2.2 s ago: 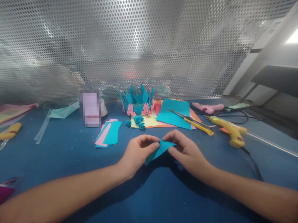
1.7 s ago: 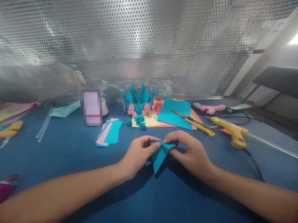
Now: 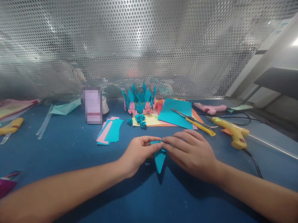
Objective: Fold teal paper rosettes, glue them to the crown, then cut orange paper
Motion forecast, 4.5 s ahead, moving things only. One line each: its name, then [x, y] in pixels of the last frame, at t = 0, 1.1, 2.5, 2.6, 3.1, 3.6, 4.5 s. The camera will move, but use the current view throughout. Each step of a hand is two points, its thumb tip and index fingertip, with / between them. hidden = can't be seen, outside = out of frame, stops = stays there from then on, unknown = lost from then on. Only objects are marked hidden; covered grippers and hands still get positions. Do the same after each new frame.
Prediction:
folded teal paper: [160, 157] [158, 146] [160, 161] [160, 161] [160, 161] [162, 158] [156, 145]
left hand: [166, 144]/[163, 140] [167, 150]/[159, 139] [163, 146]/[160, 146] [164, 146]/[161, 146] [164, 146]/[158, 142] [162, 146]/[157, 138] [167, 148]/[156, 141]

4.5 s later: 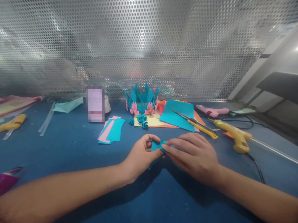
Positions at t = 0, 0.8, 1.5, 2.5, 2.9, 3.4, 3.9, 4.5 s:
folded teal paper: [158, 146] [157, 146] [157, 152] [164, 161] [164, 153] [167, 153] [163, 146] [161, 143]
left hand: [170, 150]/[159, 142] [167, 152]/[160, 140] [163, 145]/[158, 138] [171, 154]/[166, 150] [167, 145]/[160, 144] [169, 149]/[161, 146] [165, 142]/[161, 142] [164, 142]/[162, 141]
right hand: [169, 151]/[165, 148] [172, 152]/[162, 146] [170, 152]/[160, 146] [168, 148]/[174, 155] [167, 144]/[171, 154] [167, 150]/[180, 158] [171, 145]/[170, 143] [173, 143]/[166, 139]

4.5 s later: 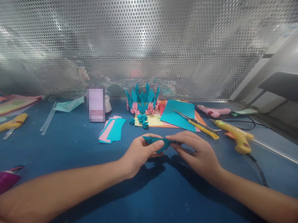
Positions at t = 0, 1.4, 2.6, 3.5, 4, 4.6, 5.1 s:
folded teal paper: [162, 143] [161, 145] [161, 148] stops
left hand: [165, 142]/[162, 141] [163, 139]/[164, 144] [166, 144]/[166, 145] [171, 148]/[168, 151] [168, 146]/[164, 149] [169, 146]/[162, 150] [169, 147]/[161, 151]
right hand: [174, 143]/[167, 139] [170, 147]/[172, 148] [171, 153]/[168, 154] [168, 152]/[168, 153] [168, 150]/[169, 151] [168, 151]/[169, 153] [167, 148]/[171, 153]

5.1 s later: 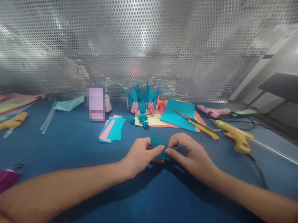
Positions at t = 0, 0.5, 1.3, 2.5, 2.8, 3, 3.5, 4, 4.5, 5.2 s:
folded teal paper: [160, 148] [160, 145] [167, 152] [160, 149] [159, 148] [163, 149] [165, 153] [162, 154] [161, 155] [163, 151]
left hand: [170, 146]/[162, 151] [169, 144]/[164, 145] [167, 152]/[166, 139] [164, 143]/[162, 139] [169, 148]/[164, 140] [171, 146]/[165, 141] [172, 150]/[161, 149] [169, 143]/[163, 146] [169, 146]/[162, 147] [170, 149]/[164, 146]
right hand: [167, 148]/[171, 152] [168, 147]/[172, 150] [170, 144]/[170, 138] [174, 144]/[170, 143] [173, 148]/[169, 146] [176, 147]/[172, 147] [174, 148]/[172, 147] [174, 149]/[170, 148] [174, 151]/[169, 150] [173, 148]/[169, 147]

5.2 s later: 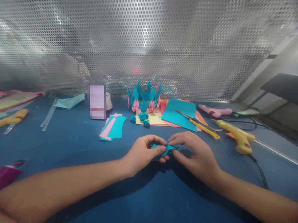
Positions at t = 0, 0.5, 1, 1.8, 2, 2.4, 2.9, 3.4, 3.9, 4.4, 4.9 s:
folded teal paper: [165, 150] [165, 149] [162, 149] [159, 148] [158, 147] [157, 147] [161, 144] [161, 149] [161, 152] [164, 154] [167, 149]
left hand: [173, 148]/[166, 145] [171, 154]/[167, 145] [170, 155]/[168, 146] [170, 156]/[167, 144] [167, 153]/[165, 141] [166, 151]/[163, 139] [166, 148]/[161, 138] [167, 155]/[164, 142] [169, 151]/[164, 143] [171, 154]/[164, 153] [172, 147]/[166, 147]
right hand: [175, 147]/[171, 146] [175, 148]/[171, 147] [173, 148]/[171, 148] [170, 151]/[167, 149] [170, 151]/[164, 147] [171, 152]/[162, 145] [174, 142]/[168, 137] [166, 147]/[169, 150] [168, 146]/[172, 151] [170, 146]/[170, 142] [172, 144]/[173, 132]

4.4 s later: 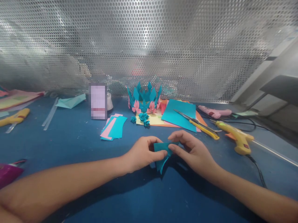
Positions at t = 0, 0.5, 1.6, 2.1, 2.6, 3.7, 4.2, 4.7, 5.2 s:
folded teal paper: [164, 153] [167, 148] [162, 143] [161, 145] [161, 147] [160, 147] [160, 147] [162, 145] [167, 144]
left hand: [170, 153]/[164, 152] [171, 147]/[166, 147] [170, 140]/[163, 143] [170, 143]/[165, 147] [170, 145]/[164, 149] [170, 142]/[160, 148] [170, 143]/[164, 148] [174, 149]/[168, 148] [172, 148]/[160, 138]
right hand: [170, 145]/[170, 142] [172, 144]/[173, 132] [169, 149]/[170, 148] [169, 151]/[167, 152] [168, 153]/[168, 156] [166, 151]/[169, 154] [167, 146]/[172, 152] [168, 145]/[173, 150] [171, 143]/[176, 150]

